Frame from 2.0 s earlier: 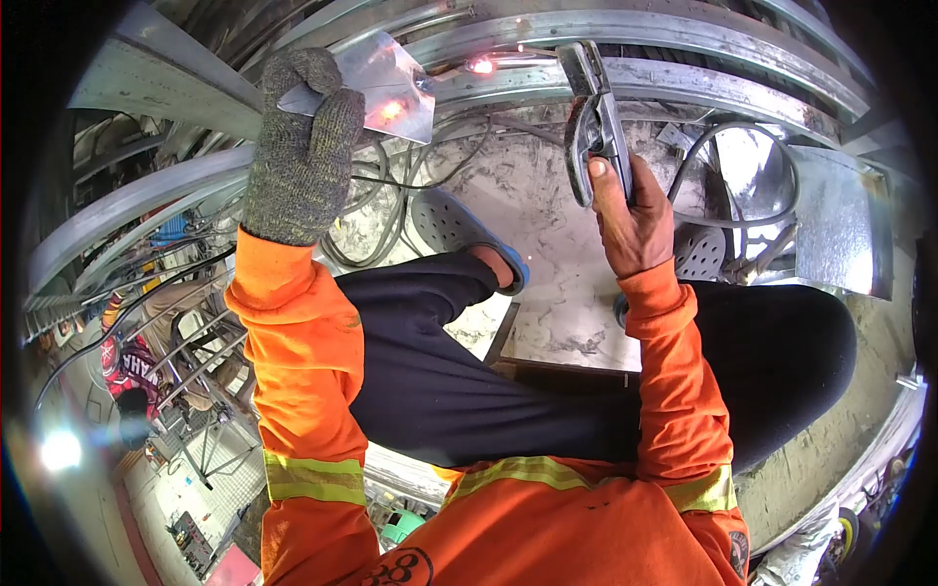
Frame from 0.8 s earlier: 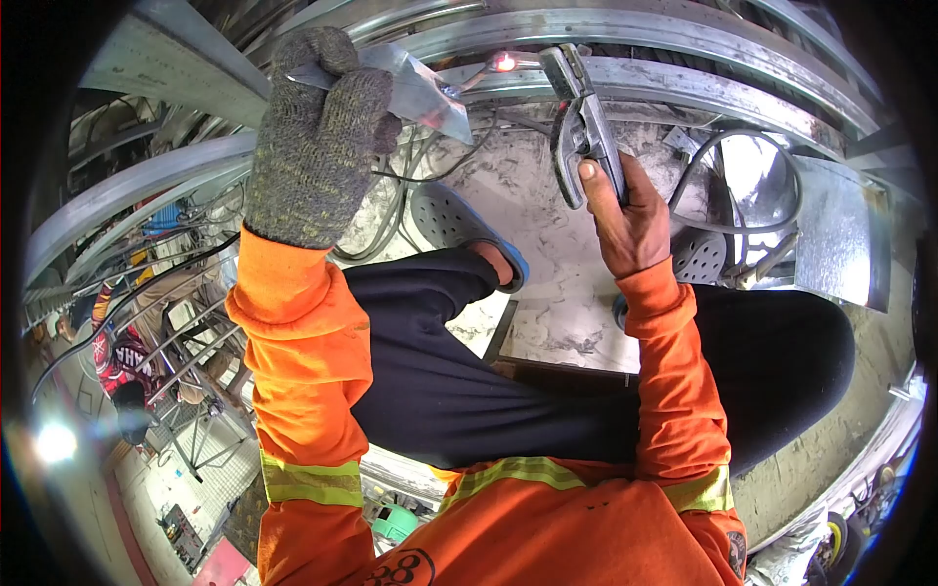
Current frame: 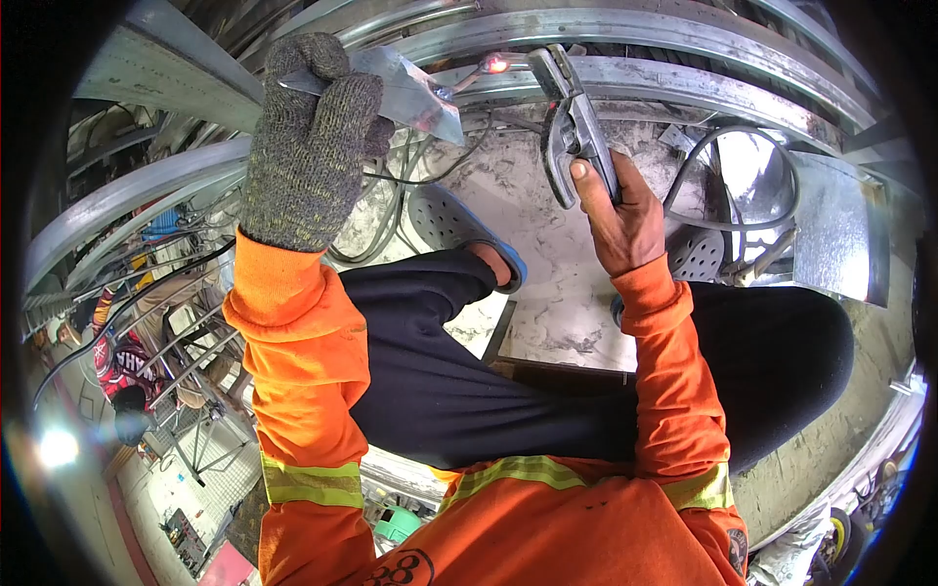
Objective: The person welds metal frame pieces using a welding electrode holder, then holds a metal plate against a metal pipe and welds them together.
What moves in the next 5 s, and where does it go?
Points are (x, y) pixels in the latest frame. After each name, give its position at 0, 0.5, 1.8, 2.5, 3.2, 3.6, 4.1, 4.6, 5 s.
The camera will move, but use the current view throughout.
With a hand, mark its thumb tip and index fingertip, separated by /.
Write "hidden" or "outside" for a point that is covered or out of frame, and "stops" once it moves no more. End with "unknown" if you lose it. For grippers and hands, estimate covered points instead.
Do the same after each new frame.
left hand: (364, 91)/(341, 70) (366, 101)/(345, 76) (360, 95)/(346, 73) (362, 87)/(337, 72) (361, 89)/(341, 76) (355, 84)/(339, 76) (359, 89)/(336, 75) (361, 91)/(345, 74) (361, 113)/(360, 92)

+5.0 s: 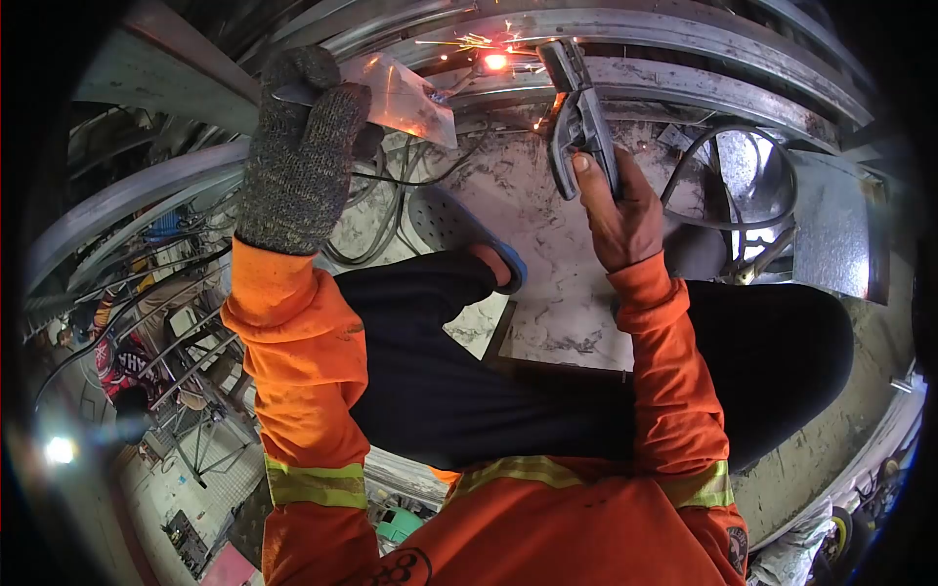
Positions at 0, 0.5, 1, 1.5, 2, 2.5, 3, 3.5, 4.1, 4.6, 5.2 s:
welding electrode holder: (579, 119) (570, 121) (580, 122) (589, 123) (590, 135) (586, 134) (582, 136) (591, 140) (588, 133) (583, 132) (595, 126)
trowel-shaped metal plate with bent stem: (384, 95) (383, 96) (390, 90) (397, 83) (411, 72) (408, 75) (414, 76) stops
left hand: (359, 116)/(359, 95) (356, 96)/(338, 82) (351, 90)/(334, 72) (379, 123)/(377, 101) (388, 119)/(393, 94) (380, 126)/(403, 88) (397, 113)/(394, 101) (377, 140)/(397, 126) (398, 127)/(391, 98) (384, 148)/(395, 123) (402, 120)/(397, 101)
right hand: (581, 163)/(581, 153) (568, 169)/(583, 162) (571, 165)/(576, 158) (587, 173)/(595, 161) (590, 186)/(602, 172) (586, 185)/(602, 169) (582, 186)/(597, 170) (598, 196)/(605, 176) (587, 182)/(602, 167) (586, 182)/(595, 172) (597, 176)/(610, 165)

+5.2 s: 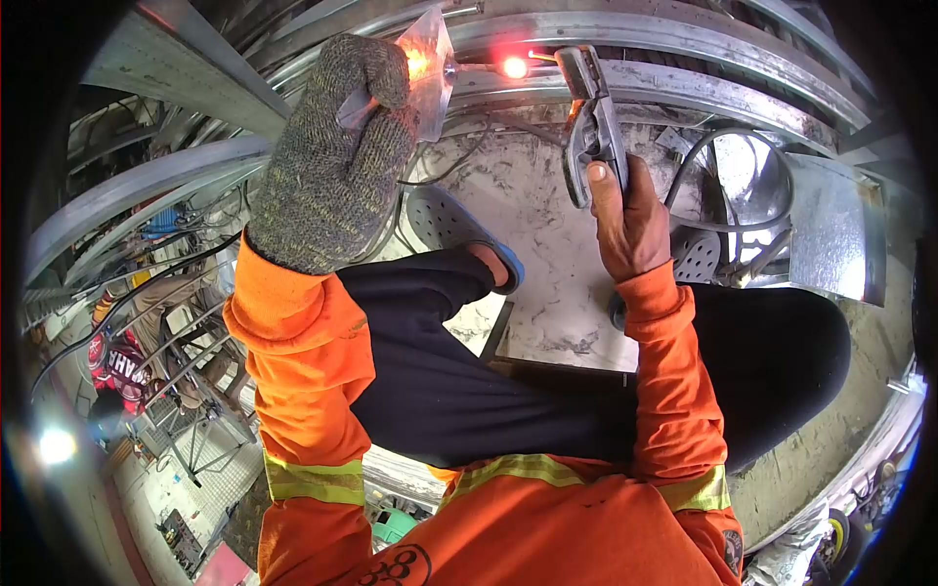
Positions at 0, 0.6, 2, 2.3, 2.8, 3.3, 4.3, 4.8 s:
welding electrode holder: (592, 125) (591, 126) hidden (582, 125) (574, 128) (575, 129) (575, 132) (578, 138)
left hand: (404, 113)/(399, 95) (384, 115)/(384, 96) (377, 124)/(374, 98) (378, 127)/(382, 102) (376, 119)/(381, 93) (375, 121)/(381, 98) (379, 132)/(379, 100) (340, 160)/(351, 139)
right hand: (593, 173)/(606, 163) (592, 177)/(603, 167) (573, 179)/(588, 168) (582, 173)/(591, 163) (574, 179)/(593, 166) stops

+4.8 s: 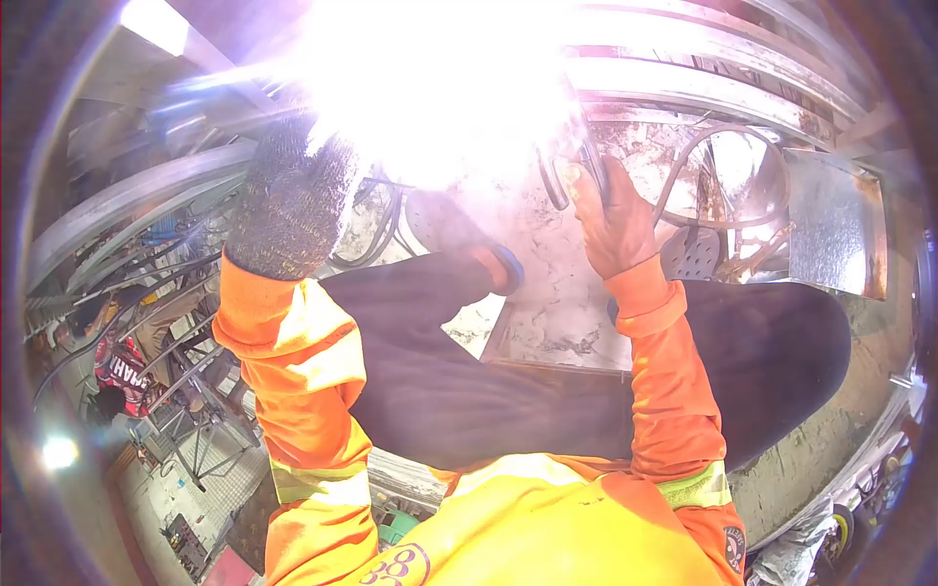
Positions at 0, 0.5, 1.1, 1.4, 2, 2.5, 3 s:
left hand: (335, 162)/(345, 140) (363, 133)/(368, 108) (367, 131)/(367, 106) (369, 132)/(367, 103) (373, 132)/(369, 113) (367, 128)/(365, 102) (364, 138)/(365, 103)

